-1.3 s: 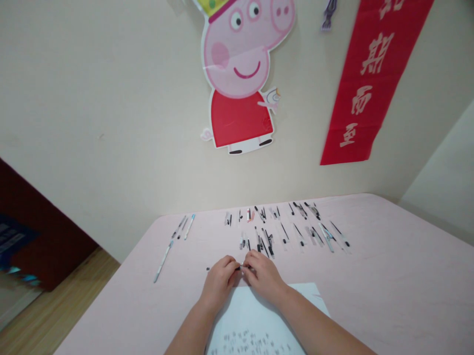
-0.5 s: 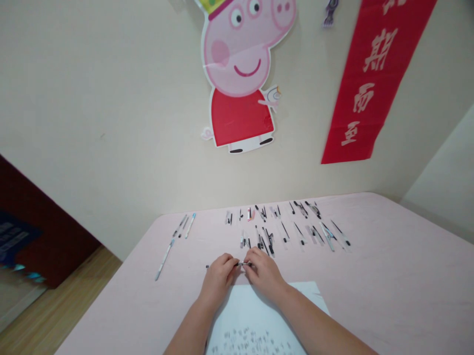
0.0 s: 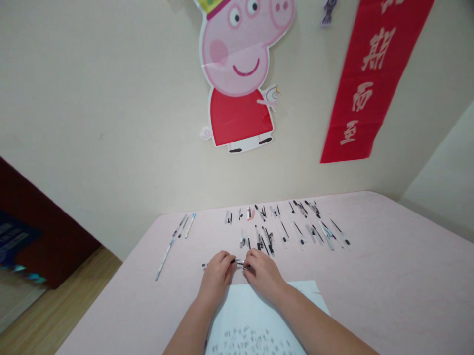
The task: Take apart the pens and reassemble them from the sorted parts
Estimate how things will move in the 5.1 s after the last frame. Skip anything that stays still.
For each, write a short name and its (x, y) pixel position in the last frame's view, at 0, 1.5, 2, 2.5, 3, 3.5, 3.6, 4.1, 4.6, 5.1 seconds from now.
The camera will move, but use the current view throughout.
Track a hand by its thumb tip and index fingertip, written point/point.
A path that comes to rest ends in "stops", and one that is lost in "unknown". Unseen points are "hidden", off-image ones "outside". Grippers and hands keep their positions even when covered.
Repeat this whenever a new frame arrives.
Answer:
clear pen barrel with black grip: (221, 263) (204, 254) (211, 255) (236, 270) (236, 269) (231, 265) (230, 263) (227, 254) (223, 244) (225, 242)
black ink refill: (239, 261) (237, 258) (240, 259) (240, 260) hidden hidden hidden (238, 264) (232, 252) (233, 253)
left hand: (232, 263)/(237, 260) (215, 259)/(220, 255) (216, 258)/(223, 252) (248, 276)/(253, 277) (249, 279)/(248, 263) (243, 275)/(245, 267) (241, 276)/(244, 267) (231, 272)/(238, 260) (224, 258)/(233, 248) (225, 254)/(233, 243)
right hand: (247, 269)/(244, 269) (251, 262)/(248, 264) (253, 260)/(249, 263) (253, 260)/(249, 264) (250, 262)/(248, 267) (248, 266)/(244, 271) (247, 266)/(243, 271) (246, 276)/(243, 269) (247, 276)/(245, 276) (246, 270)/(244, 271)

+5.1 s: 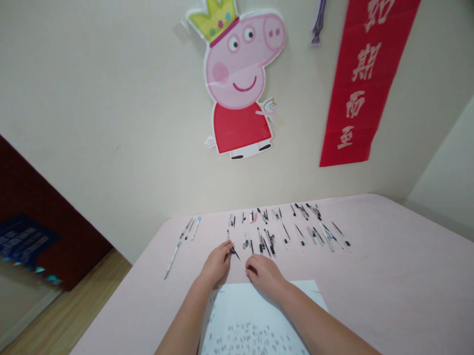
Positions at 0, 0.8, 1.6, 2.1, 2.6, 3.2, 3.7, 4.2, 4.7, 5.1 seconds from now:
white pen: (196, 229) (196, 229) (196, 229) (196, 229) (196, 229) (196, 229) (196, 229) (196, 227) (198, 234) (198, 241)
light blue pen cap: (199, 220) (199, 220) (199, 220) (199, 220) (199, 220) (199, 220) (199, 220) (199, 219) (202, 225) (203, 229)
left hand: (229, 255)/(236, 245) (226, 257)/(223, 244) (230, 250)/(235, 243) (232, 247)/(237, 240) (230, 248)/(235, 241) (219, 259)/(223, 252) (215, 251)/(218, 247) (197, 236)/(201, 238) (194, 241)/(197, 243) (190, 251)/(194, 248)
right hand: (249, 270)/(246, 271) (226, 241)/(228, 243) (239, 256)/(234, 256) (238, 253)/(233, 253) (242, 247)/(238, 250) (244, 283)/(239, 283) stops

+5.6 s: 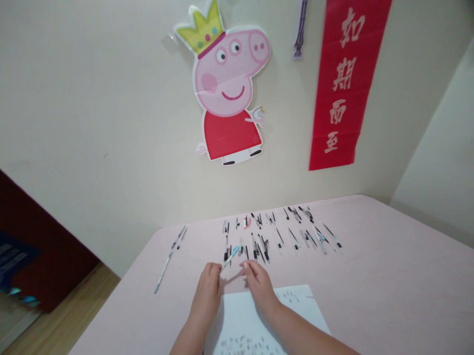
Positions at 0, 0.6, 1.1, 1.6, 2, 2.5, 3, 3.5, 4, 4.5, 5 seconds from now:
white pen: (224, 265) (223, 286) (219, 288) (216, 288) (214, 288) (215, 289) (213, 291) (216, 287) stops
light blue pen cap: (236, 250) (236, 275) (233, 276) (232, 278) (231, 278) (236, 273) (238, 277) (241, 280) (240, 281) stops
left hand: (215, 280)/(225, 270) (227, 287)/(234, 279) (231, 283)/(235, 282) (230, 283)/(235, 283) (229, 284)/(234, 279) (229, 284)/(233, 280) (227, 285)/(229, 285) (229, 285)/(233, 287) stops
right hand: (246, 264)/(240, 269) (238, 268)/(237, 271) (235, 275)/(234, 273) (237, 280)/(232, 277) (238, 282)/(231, 279) (244, 276)/(237, 273) (246, 278)/(240, 279) (237, 282)/(234, 275) (234, 278)/(237, 288) (236, 280)/(236, 287) (234, 285)/(235, 278)

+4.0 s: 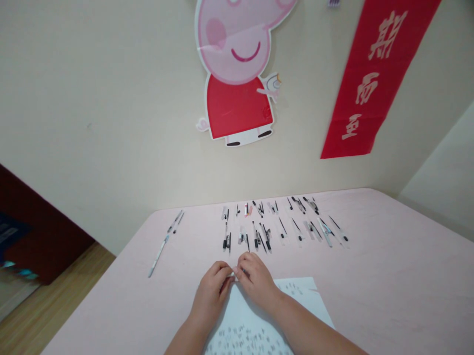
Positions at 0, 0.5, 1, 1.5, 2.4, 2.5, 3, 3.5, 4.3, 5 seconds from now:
white pen: (219, 280) (218, 280) (217, 278) (217, 276) (212, 277) (212, 278) (213, 276) (214, 275) (201, 271) (216, 275)
blue ink refill: hidden hidden hidden hidden hidden hidden (235, 264) (239, 260) (245, 252) (241, 260)
left hand: (231, 276)/(237, 278) (231, 276)/(237, 277) (232, 275)/(237, 276) (231, 275)/(236, 276) (226, 273)/(231, 272) (225, 274)/(232, 272) (225, 275)/(233, 271) (224, 278)/(234, 271) (210, 267)/(215, 263) (223, 276)/(231, 271)
right hand: (235, 268)/(238, 278) (237, 270)/(237, 277) (235, 274)/(236, 267) (236, 268)/(238, 276) (246, 265)/(240, 265) (246, 266)/(239, 267) (246, 264)/(239, 261) (239, 267)/(235, 269) (255, 248)/(253, 250) (252, 256)/(248, 256)

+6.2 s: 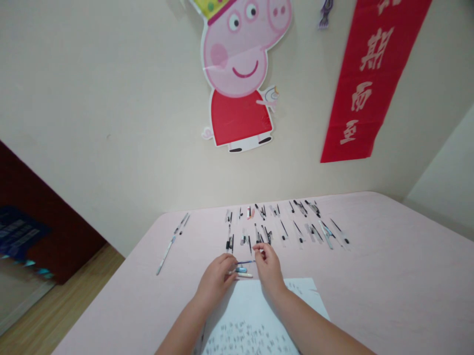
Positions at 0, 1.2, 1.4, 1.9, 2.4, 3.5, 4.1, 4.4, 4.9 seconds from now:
white pen: (236, 274) (202, 268) (205, 258) (214, 227) (215, 217) stops
light blue pen cap: (241, 270) hidden hidden hidden hidden (211, 219) stops
blue ink refill: (245, 261) (209, 254) (210, 244) (216, 219) hidden (217, 215) stops
left hand: (234, 273)/(241, 266) (205, 265)/(212, 260) (208, 254)/(214, 249) (219, 224)/(218, 224) (216, 216)/(216, 217) (210, 225)/(209, 214) (214, 223)/(213, 210) (221, 231)/(224, 222) (227, 258)/(233, 255)
right hand: (257, 251)/(253, 249) (257, 251)/(253, 249) (256, 250)/(253, 249) (255, 250)/(252, 249) (255, 250)/(251, 249) (254, 249)/(251, 250) (255, 250)/(251, 250) (249, 261)/(243, 260) (241, 273)/(237, 280)

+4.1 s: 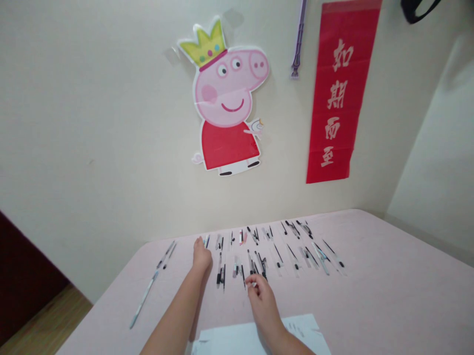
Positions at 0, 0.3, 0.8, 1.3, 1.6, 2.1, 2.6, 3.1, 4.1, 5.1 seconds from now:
pale blue patterned pen: (144, 300) (144, 300) (144, 300) (146, 294) (145, 295) (148, 303) (198, 290) (212, 308) (207, 311) (201, 313)
left hand: (204, 252)/(203, 237) (212, 262)/(214, 252) (217, 298)/(225, 293) (156, 290)/(158, 283) (153, 295)/(153, 291) (146, 302)/(153, 301) (201, 295)/(211, 286) (224, 305)/(229, 304) (225, 305)/(229, 307) (218, 300)/(223, 305)
right hand: (249, 285)/(245, 285) (243, 300)/(236, 300) (234, 318)/(229, 327) (234, 318)/(229, 328) (234, 318)/(229, 327) (234, 318)/(230, 326) (235, 306)/(231, 311) (236, 297)/(234, 301) (236, 303)/(232, 302) (239, 307)/(233, 303)

